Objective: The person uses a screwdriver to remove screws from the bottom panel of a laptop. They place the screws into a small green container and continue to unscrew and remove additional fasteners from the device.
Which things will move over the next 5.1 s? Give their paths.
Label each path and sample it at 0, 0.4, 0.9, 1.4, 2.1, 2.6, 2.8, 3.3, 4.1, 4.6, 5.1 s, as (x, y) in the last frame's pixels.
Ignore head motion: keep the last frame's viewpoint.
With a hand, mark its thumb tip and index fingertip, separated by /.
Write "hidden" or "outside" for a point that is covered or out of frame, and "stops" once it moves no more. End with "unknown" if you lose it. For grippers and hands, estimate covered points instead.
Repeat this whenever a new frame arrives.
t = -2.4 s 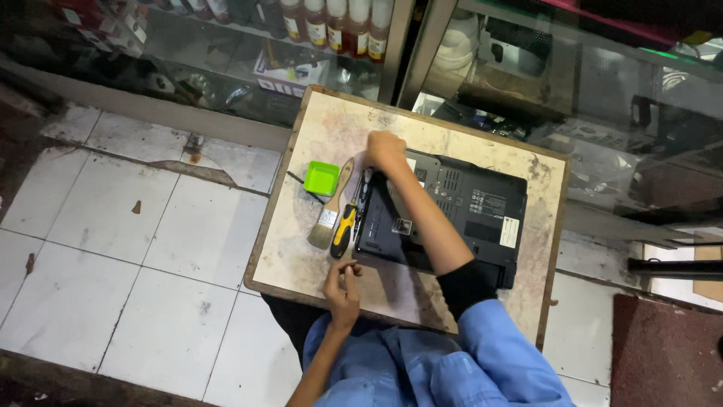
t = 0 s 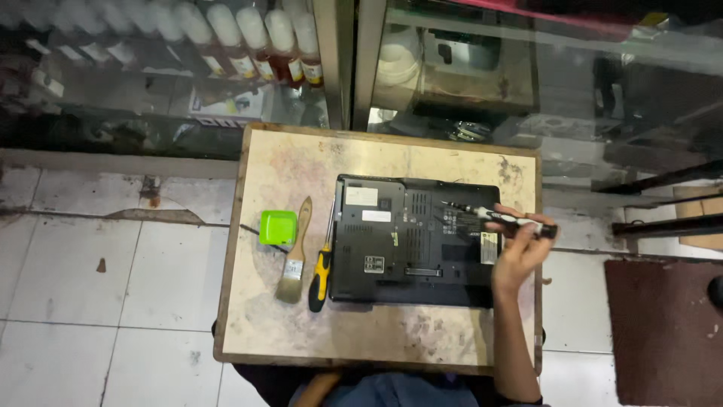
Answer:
black laptop: (416, 242) (418, 242) (417, 245) (414, 248) (413, 249) (416, 244) (417, 240) (422, 253) (418, 255) (419, 262) (410, 254)
black and white screwdriver: (503, 219) (514, 220) (528, 229) (506, 270) (491, 182) (484, 167) (490, 170) (483, 181) (442, 189) (423, 208) (428, 190)
left hand: outside (368, 264)/(351, 228) (373, 252)/(347, 216) (378, 292)/(361, 245) (378, 293)/(362, 244) (383, 278)/(363, 239) (378, 249)/(356, 214) (388, 230)/(358, 197) (350, 214)/(342, 203) (341, 216)/(343, 207) (337, 213)/(338, 203)
right hand: (537, 231)/(531, 224) (491, 218)/(514, 220) (508, 229)/(511, 247) (476, 279)/(494, 285) (475, 172)/(467, 179) (457, 169)/(475, 159) (466, 173)/(475, 168) (472, 183)/(495, 168) (422, 193)/(443, 182) (420, 215)/(417, 207) (419, 200)/(426, 186)

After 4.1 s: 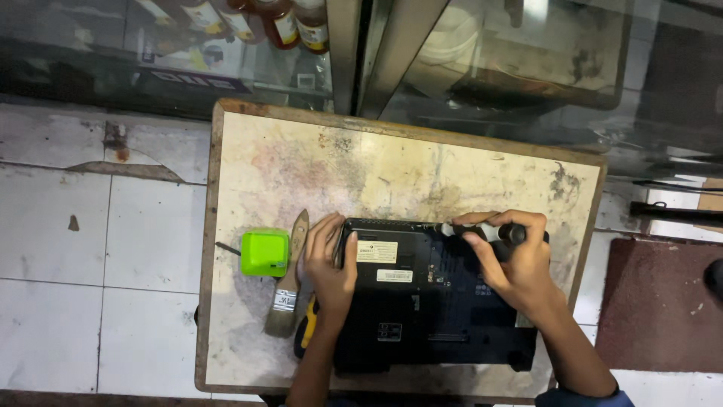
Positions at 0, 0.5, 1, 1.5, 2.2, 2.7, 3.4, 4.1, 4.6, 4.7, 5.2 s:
black laptop: (437, 295) (435, 294) (421, 291) (425, 285) (432, 289) (438, 298) (435, 301) (437, 305) (443, 307) stops
black and white screwdriver: (486, 232) (453, 250) (464, 234) (593, 253) (597, 264) (554, 258) (524, 233) (510, 242) hidden hidden hidden
left hand: (355, 240)/(345, 224) (342, 242)/(346, 227) (339, 242)/(339, 227) (336, 240)/(337, 225) (342, 239)/(341, 225) (350, 243)/(346, 227) (348, 239)/(343, 228) (346, 241)/(342, 231) (348, 245)/(343, 234) (348, 246)/(342, 234) (478, 240)/(485, 237)
right hand: (458, 238)/(491, 228) (450, 264)/(450, 260) (454, 250)/(467, 237) (570, 257)/(609, 244) (578, 270)/(618, 275) (545, 264)/(584, 270) (539, 251)/(550, 234) (538, 264)/(510, 239) (494, 221)/(502, 226) (500, 229)/(506, 232) (483, 231)/(494, 232)

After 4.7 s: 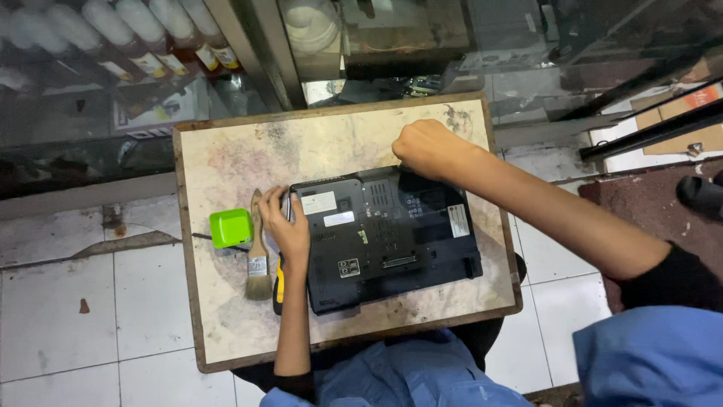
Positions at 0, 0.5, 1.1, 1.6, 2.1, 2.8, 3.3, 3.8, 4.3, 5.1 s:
black and white screwdriver: hidden hidden hidden hidden hidden (393, 159) (386, 158) (389, 156) (392, 155) (414, 149)
left hand: (293, 202)/(286, 193) (403, 179)/(405, 174) (403, 166)/(397, 164) (407, 168)/(412, 163) (401, 168)/(408, 158) (407, 165)/(406, 159) (410, 175)/(396, 161) (416, 176)/(410, 154) (413, 168)/(400, 161) (382, 156)/(390, 146)
right hand: (409, 159)/(414, 160) (401, 168)/(408, 166) (396, 155)/(396, 155) (398, 150)/(386, 143) (405, 148)/(396, 140) (410, 156)/(384, 143) (389, 165)/(384, 142) (396, 168)/(395, 147) (400, 161)/(396, 141) (416, 148)/(424, 142)

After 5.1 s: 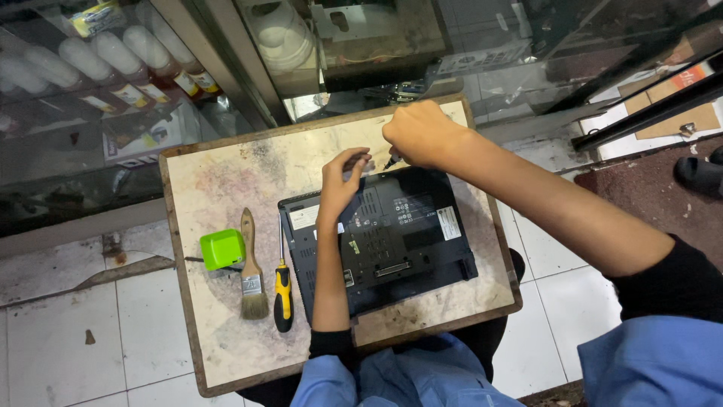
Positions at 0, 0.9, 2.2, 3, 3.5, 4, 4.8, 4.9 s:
black laptop: (378, 244) (377, 243) (398, 226) (364, 222) stops
black and white screwdriver: (394, 156) (390, 166) (517, 232) (415, 302) (389, 294) (387, 287) hidden hidden
left hand: (364, 166)/(372, 155) (387, 317)/(364, 302) (341, 244)/(329, 221) (347, 311)/(327, 290) (344, 311)/(317, 293) (340, 313)/(314, 295) (365, 292)/(370, 290) (366, 292)/(368, 284)
right hand: (397, 155)/(403, 148) (407, 184)/(395, 165) (502, 239)/(512, 224) (418, 313)/(416, 307) (401, 305)/(402, 300) (393, 291)/(415, 292) (386, 279)/(364, 265) (380, 305)/(356, 276)

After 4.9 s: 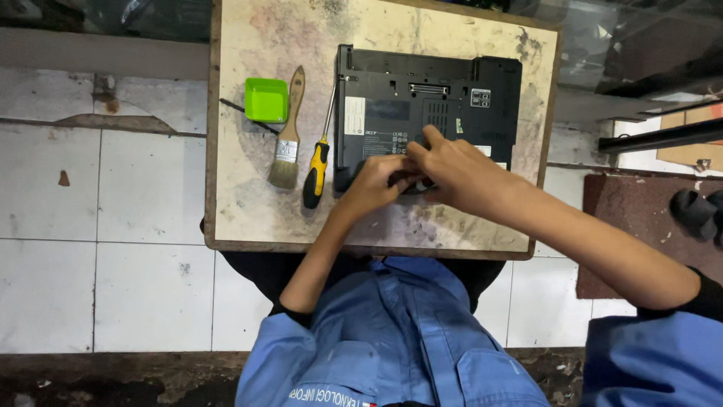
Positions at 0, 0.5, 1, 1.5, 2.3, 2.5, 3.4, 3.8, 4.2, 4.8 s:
black and white screwdriver: hidden hidden hidden hidden (424, 217) (419, 216) (438, 209) (405, 192) (383, 188) hidden
small green container: (267, 99) (267, 99) (267, 99) (267, 149) (390, 231) (391, 232) (389, 227) (384, 232) stops
left hand: (415, 188)/(421, 180) (418, 199)/(427, 184) (279, 145)/(239, 78) (277, 182)/(258, 131) (398, 232)/(399, 217) (395, 224)/(399, 221) (393, 232)/(391, 228) (374, 229)/(354, 200) (369, 225)/(347, 196) (375, 211)/(381, 189)
right hand: (432, 202)/(416, 166) (436, 189)/(439, 180) (440, 190)/(427, 168) (445, 191)/(431, 181) (446, 228)/(441, 220) (441, 227)/(438, 219) (460, 223)/(458, 213) (421, 207)/(417, 199) (393, 198)/(400, 198) (380, 206)/(376, 205)

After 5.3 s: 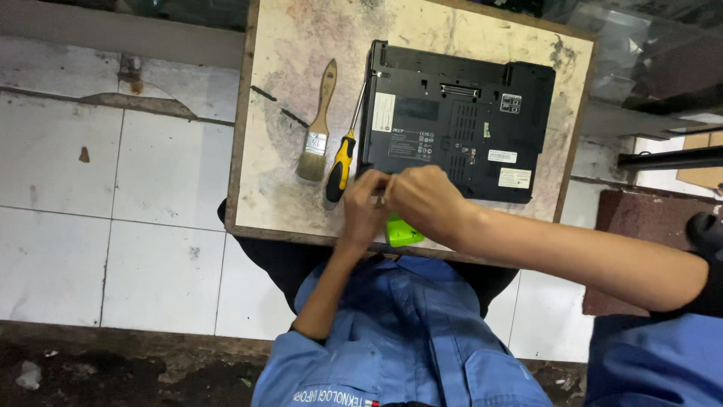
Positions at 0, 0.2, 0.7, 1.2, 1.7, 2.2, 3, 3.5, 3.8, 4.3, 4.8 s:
left hand: (398, 188)/(395, 187) (394, 205)/(401, 192) (400, 203)/(399, 176) (404, 203)/(405, 182) (399, 189)/(401, 185) (378, 204)/(385, 194) (385, 197)/(391, 176) (389, 201)/(389, 167) (396, 195)/(383, 183) (391, 197)/(393, 178) (395, 197)/(397, 174)
right hand: (407, 199)/(408, 203) (396, 203)/(394, 203) (405, 197)/(402, 197) (407, 199)/(402, 202) (414, 196)/(414, 199) (394, 193)/(393, 192) (378, 219)/(345, 185) (387, 195)/(390, 180) (391, 204)/(387, 177) (396, 196)/(397, 176) (400, 194)/(387, 170)

